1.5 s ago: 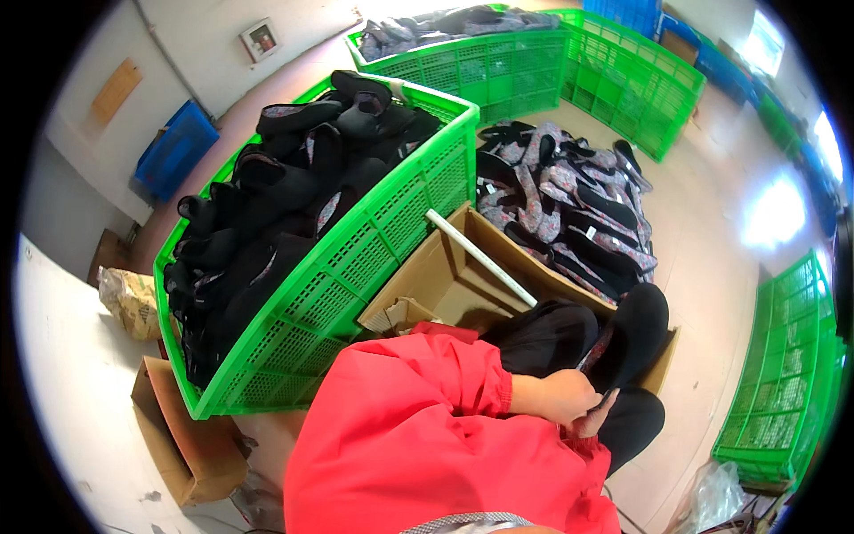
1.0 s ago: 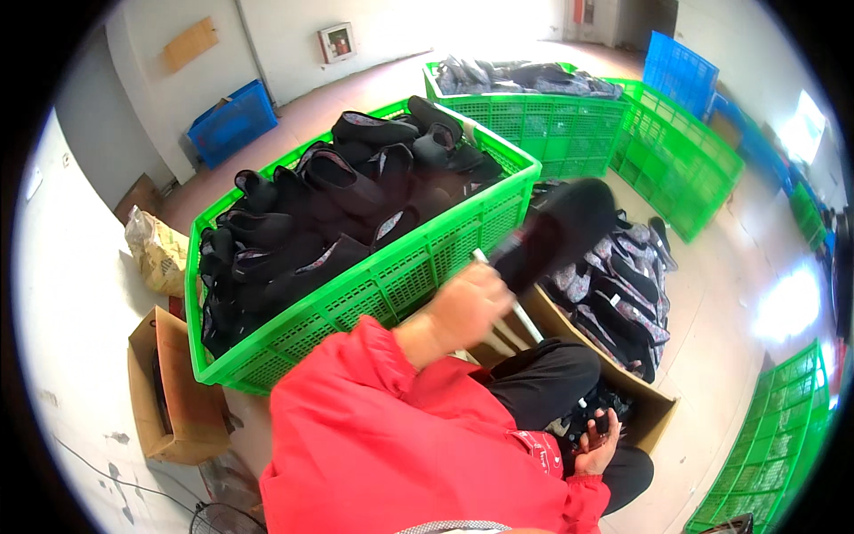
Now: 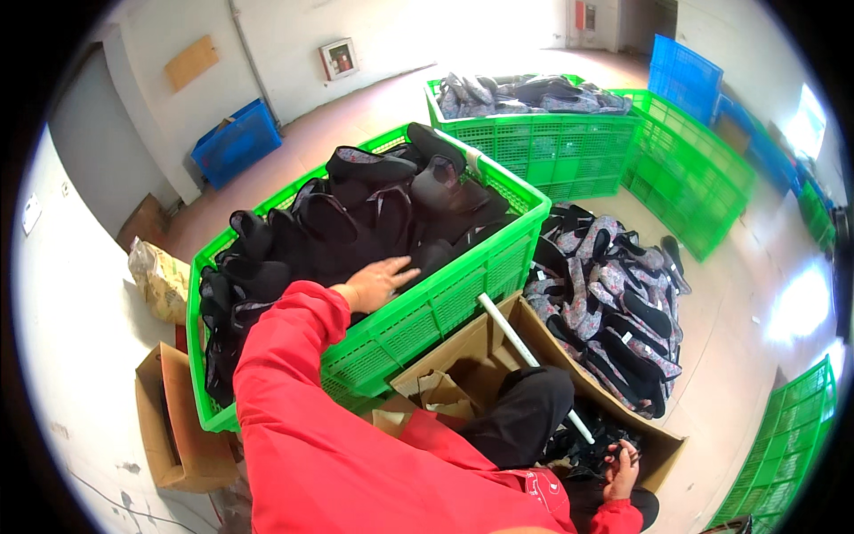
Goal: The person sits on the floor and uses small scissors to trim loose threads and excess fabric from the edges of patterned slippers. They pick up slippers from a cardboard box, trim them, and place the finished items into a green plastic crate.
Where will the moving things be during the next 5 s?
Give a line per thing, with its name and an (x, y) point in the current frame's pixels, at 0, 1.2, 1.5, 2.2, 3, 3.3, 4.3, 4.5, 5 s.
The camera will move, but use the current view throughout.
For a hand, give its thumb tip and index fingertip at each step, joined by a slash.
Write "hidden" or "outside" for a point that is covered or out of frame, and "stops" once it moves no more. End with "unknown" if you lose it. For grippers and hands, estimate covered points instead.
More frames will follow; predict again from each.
black slipper: (422, 263) (411, 283) stops
small thread scissors: (624, 454) (653, 499) (654, 494) (653, 488) (654, 493) (655, 485) (650, 357) hidden hidden
black slipper: (438, 183) (438, 183) (438, 183) (460, 171) (467, 205) (472, 185) (475, 195) stops
black slipper: (332, 230) (332, 230) (332, 230) hidden hidden hidden (331, 225) (334, 227) (253, 204)
left hand: (400, 297)/(416, 270) (398, 173)/(381, 145) (387, 187)/(376, 178) (469, 183)/(459, 184) (498, 241)/(491, 221) (504, 209)/(495, 194) (376, 245)/(356, 223) (377, 252)/(369, 230) (272, 231)/(273, 217)
right hand: (626, 449)/(624, 443) (653, 489)/(655, 483) (650, 486)/(655, 480) (648, 480)/(651, 474) (647, 487)/(651, 481) (651, 476)/(654, 469) (649, 468)/(652, 461) (648, 460)/(651, 452) (645, 458)/(650, 449)

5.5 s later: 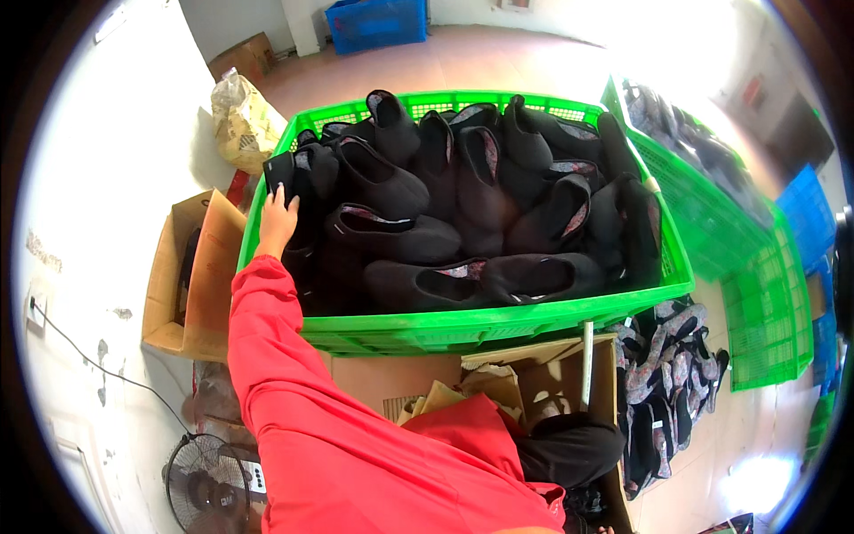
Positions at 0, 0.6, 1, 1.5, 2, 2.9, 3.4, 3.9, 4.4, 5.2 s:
floral patterned slipper: hidden hidden hidden hidden hidden (622, 387) (622, 387) (622, 387) (608, 377) (629, 484)
black slipper: (280, 187) (297, 188) (291, 197) (291, 197) hidden hidden hidden hidden hidden hidden
left hand: (290, 199)/(281, 186) (343, 171)/(325, 152) (413, 149)/(414, 124) (413, 159)/(412, 134) (498, 194)/(493, 159) (494, 284)/(520, 273) (580, 269)/(595, 259) (616, 373)/(624, 370) (603, 364)/(600, 359) (598, 461)/(608, 449)
right hand: (602, 533)/(609, 528) outside/(604, 532) outside outside/(600, 531) outside outside outside outside outside outside

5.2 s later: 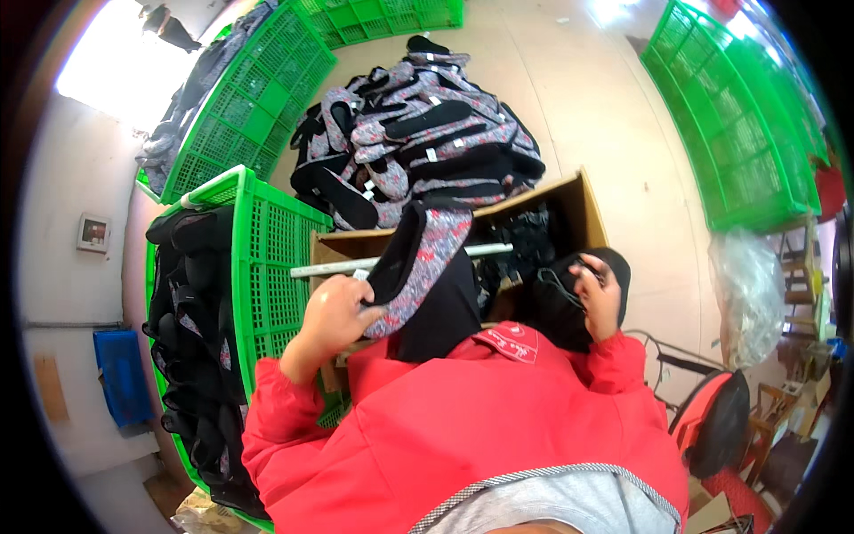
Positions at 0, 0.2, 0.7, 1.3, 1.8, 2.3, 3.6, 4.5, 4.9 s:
small thread scissors: (590, 271) (519, 286) (506, 307) (505, 304) (539, 272) (494, 292) (494, 293) (494, 302) (486, 312)
floral patterned slipper: (416, 267) (447, 321) (455, 330) (450, 327) (458, 325) (468, 328) stops
left hand: (379, 314)/(365, 303) (404, 372)/(390, 360) (419, 375)/(420, 361) (450, 294)/(455, 298) (454, 295)/(452, 300) (467, 297)/(466, 305) (457, 295)/(458, 296) (466, 319)/(468, 313) (462, 326)/(459, 328)
right hand: (583, 271)/(583, 257) (514, 302)/(511, 278) (483, 316)/(480, 297) (484, 313)/(483, 301) (528, 274)/(514, 263) (500, 290)/(502, 291) (497, 288)/(504, 295) (505, 299)/(497, 302) (500, 308)/(501, 316)

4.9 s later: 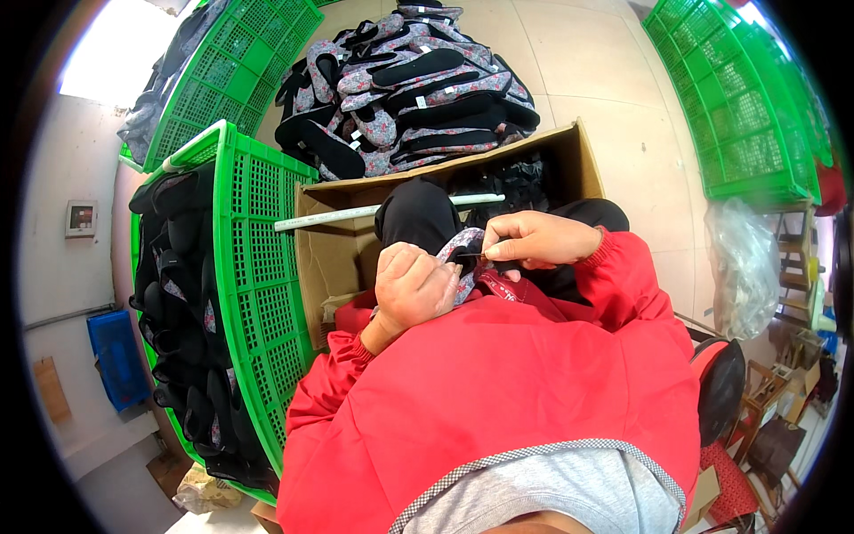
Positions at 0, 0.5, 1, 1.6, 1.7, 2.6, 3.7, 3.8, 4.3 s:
small thread scissors: (478, 255) (480, 256) (482, 255) (488, 246) (499, 248) (509, 271) hidden hidden hidden
left hand: (452, 271)/(449, 272) (459, 271)/(456, 273) (466, 276)/(465, 276) (457, 261)/(455, 261) (445, 243)/(445, 240) (466, 257)/(468, 239) (455, 248)/(451, 240) stops
right hand: (493, 251)/(494, 260) (491, 253)/(500, 262) (492, 254)/(504, 260) (506, 244)/(510, 254) (520, 248)/(516, 257) (518, 260)/(490, 266) (474, 267)/(472, 261) stops

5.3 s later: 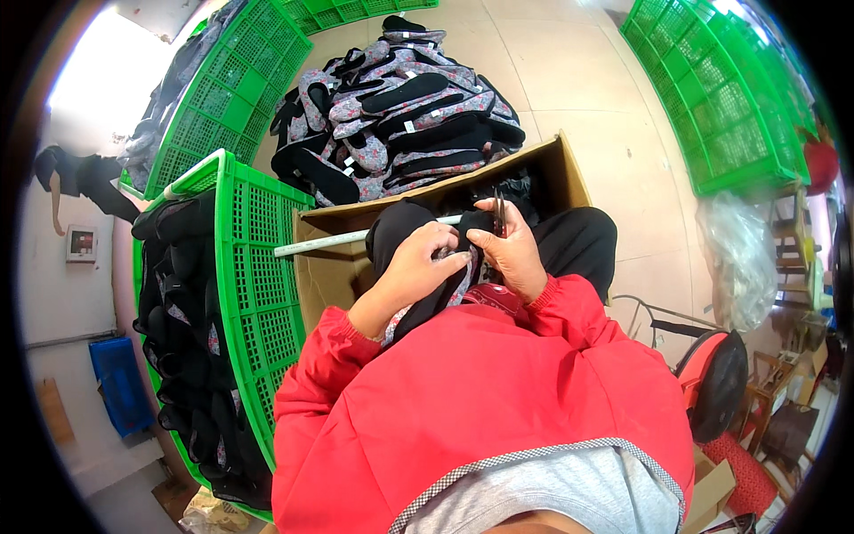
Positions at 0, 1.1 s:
small thread scissors: (500, 216) (496, 267)
left hand: (463, 261)/(452, 252) (472, 236)/(465, 243)
right hand: (472, 235)/(478, 209) (502, 258)/(495, 266)

